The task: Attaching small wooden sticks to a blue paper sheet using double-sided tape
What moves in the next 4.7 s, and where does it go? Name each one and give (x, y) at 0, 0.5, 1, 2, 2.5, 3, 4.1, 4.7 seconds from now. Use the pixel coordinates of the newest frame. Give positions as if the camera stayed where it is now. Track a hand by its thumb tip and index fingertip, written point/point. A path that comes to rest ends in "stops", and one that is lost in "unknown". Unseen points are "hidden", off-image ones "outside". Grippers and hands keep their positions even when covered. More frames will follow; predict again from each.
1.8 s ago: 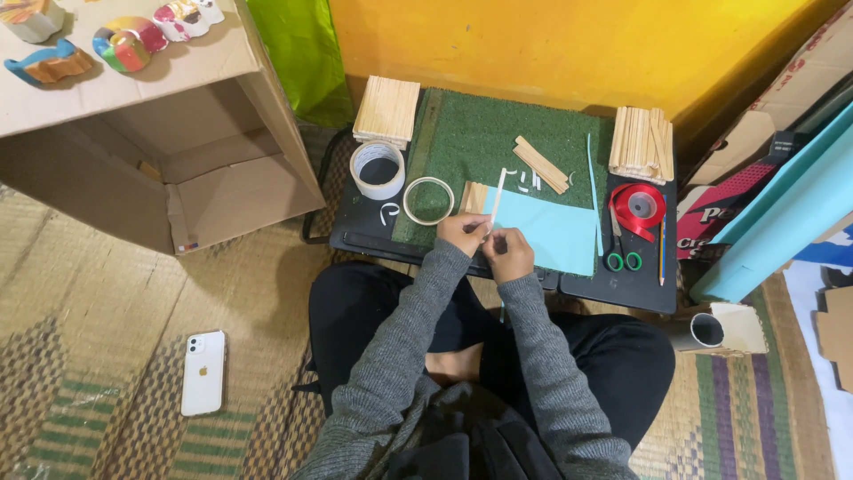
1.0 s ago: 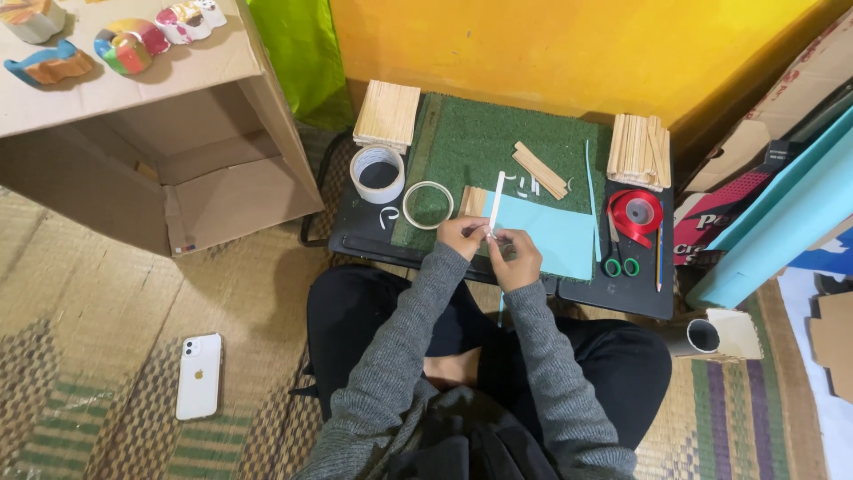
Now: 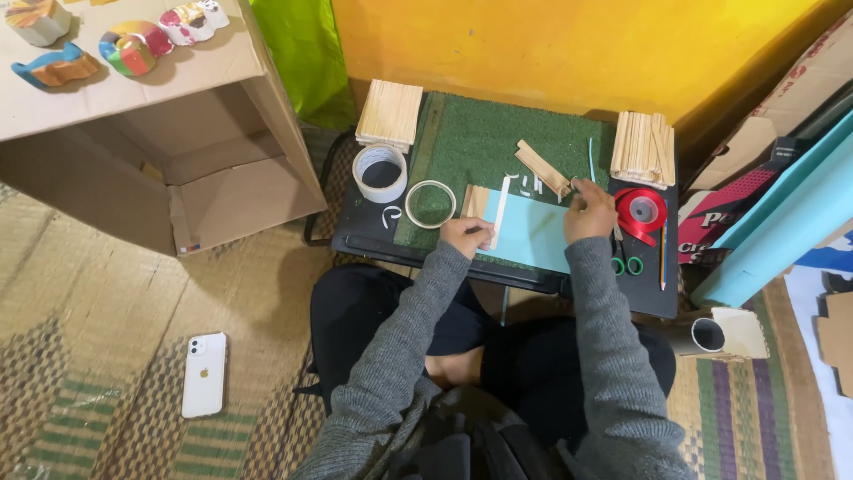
wooden craft stick: (500, 211) (505, 219) (494, 231) stops
right hand: (579, 197)/(575, 182) (510, 224)/(509, 220) (502, 236)/(504, 233) (502, 221)/(503, 216) (498, 221)/(501, 218) (502, 221)/(502, 215) (544, 197)/(545, 196) (566, 186)/(558, 178)

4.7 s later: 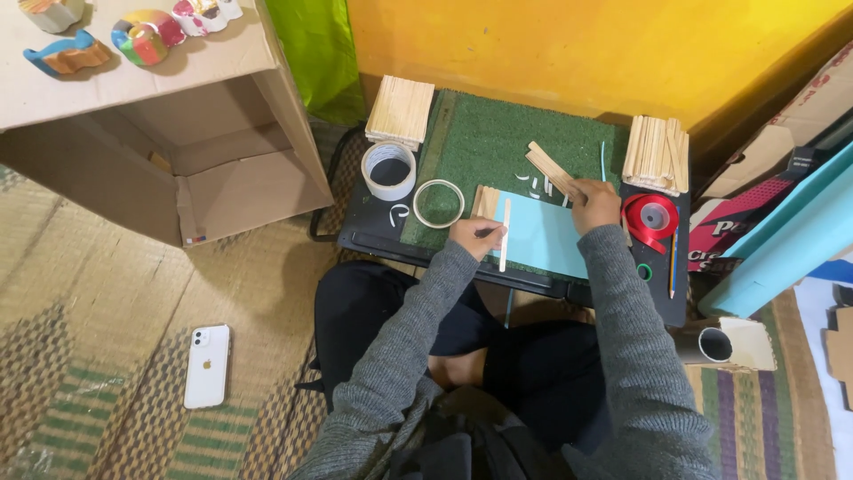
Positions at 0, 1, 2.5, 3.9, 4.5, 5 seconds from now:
left hand: (501, 232)/(503, 226) (500, 231)/(503, 228) (483, 229)/(486, 229) stops
right hand: (579, 192)/(572, 183) (514, 226)/(515, 222) (508, 216)/(510, 207) stops

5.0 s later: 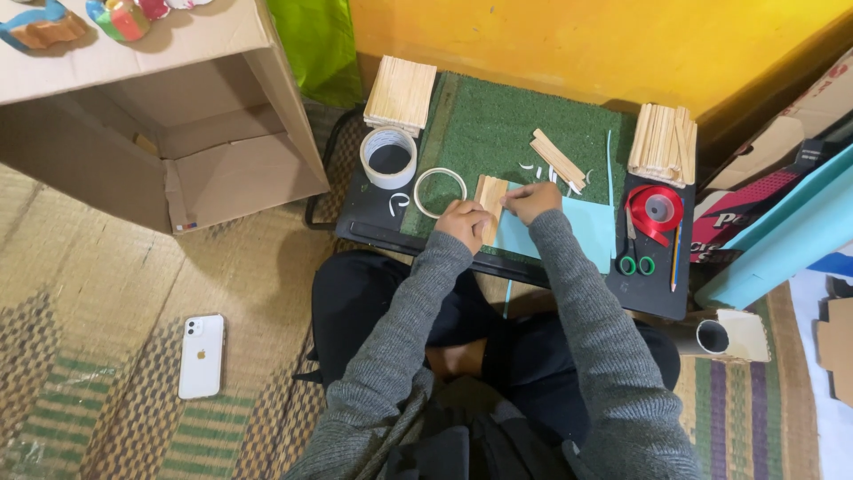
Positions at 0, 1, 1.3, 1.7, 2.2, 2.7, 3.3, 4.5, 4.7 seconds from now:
left hand: (484, 221)/(490, 221) (485, 222)/(490, 221) (486, 221)/(490, 221) (484, 219)/(490, 219) (481, 227)/(485, 225) (489, 235)/(483, 222) (488, 239)/(482, 223) (492, 249)/(488, 234) (492, 248)/(488, 233)
right hand: (507, 201)/(508, 198) (506, 204)/(508, 199) (506, 205)/(509, 201) (505, 206)/(510, 208) (494, 247)/(494, 242) (491, 200)/(492, 192) (496, 202)/(486, 195) (485, 198)/(476, 186) (485, 197)/(477, 185)

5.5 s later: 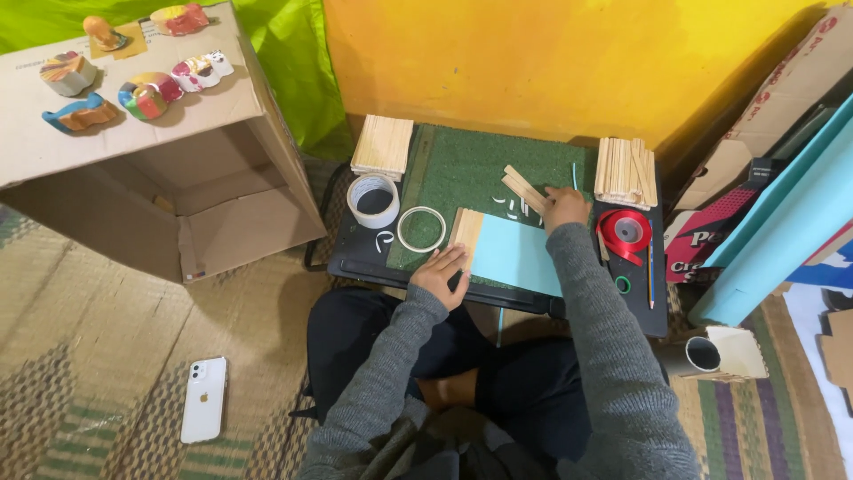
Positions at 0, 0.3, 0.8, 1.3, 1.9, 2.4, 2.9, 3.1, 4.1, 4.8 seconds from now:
wooden craft stick: (528, 185) (532, 182) (531, 183) (530, 187) (528, 206) (490, 248) (479, 249) (479, 248) (479, 246) (486, 249)
right hand: (549, 199)/(546, 190) (554, 200)/(551, 191) (554, 209)/(554, 194) (554, 205)/(555, 201) (524, 233)/(525, 228) (494, 269)/(496, 263) (479, 268)/(482, 260) (480, 268)/(481, 260) (483, 266)/(486, 261) (484, 264)/(500, 253)

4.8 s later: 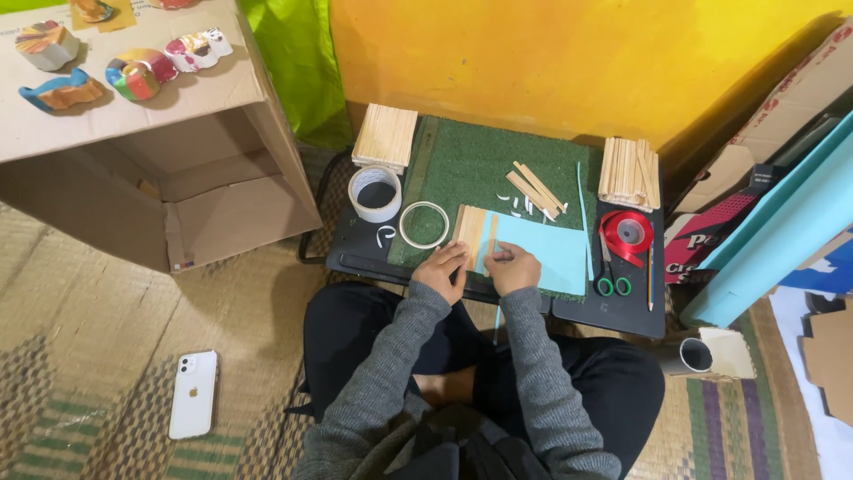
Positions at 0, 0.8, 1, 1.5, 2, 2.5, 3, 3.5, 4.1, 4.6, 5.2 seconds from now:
thin double-sided tape roll: (424, 224) (424, 224) (426, 226) (449, 236) (492, 293) (490, 290) (483, 289) (474, 287) (475, 290) (481, 300) (478, 291)
left hand: (467, 265)/(467, 255) (458, 262)/(465, 252) (432, 252)/(436, 239) (446, 253)/(447, 250) (502, 323)/(496, 304) (495, 320)/(500, 306) (488, 319)/(498, 309) (481, 313)/(489, 301) (477, 314)/(478, 303) (481, 306)/(482, 305) (483, 301)/(488, 299)
right hand: (486, 259)/(502, 248) (496, 255)/(500, 249) (525, 268)/(530, 261) (517, 269)/(523, 263) (505, 294)/(514, 276) (506, 309)/(512, 297) (501, 312)/(504, 312) (488, 308)/(500, 289) (487, 308)/(492, 309) (490, 306)/(495, 307) (489, 306)/(496, 314)

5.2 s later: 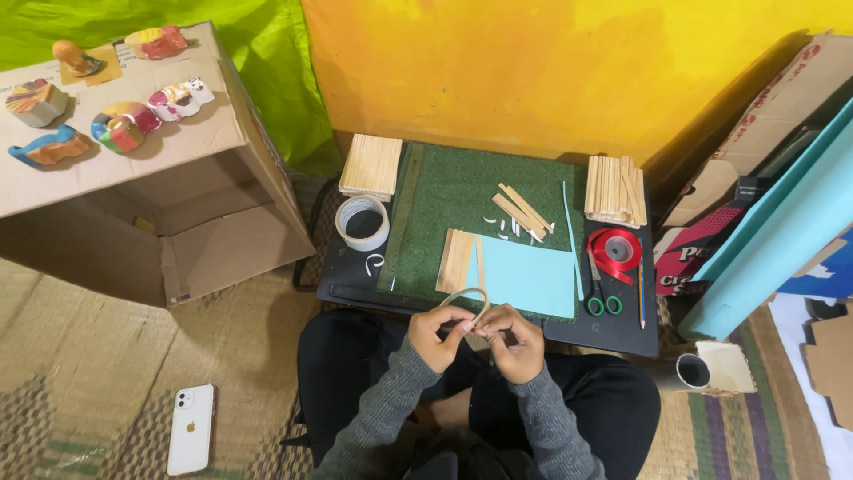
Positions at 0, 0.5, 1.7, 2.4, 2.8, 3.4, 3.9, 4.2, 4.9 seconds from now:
thin double-sided tape roll: (464, 313) (455, 297) (408, 247) stops
left hand: (470, 322)/(476, 319) (467, 312)/(469, 311) (468, 266)/(461, 253) (488, 276)/(477, 262) stops
right hand: (476, 327)/(483, 335) (473, 318)/(483, 326) (486, 244)/(483, 229) (484, 251)/(480, 237) (484, 255)/(482, 240) (483, 252)/(480, 238) (483, 250)/(481, 230) (490, 233)/(488, 220) (485, 241)/(486, 237)

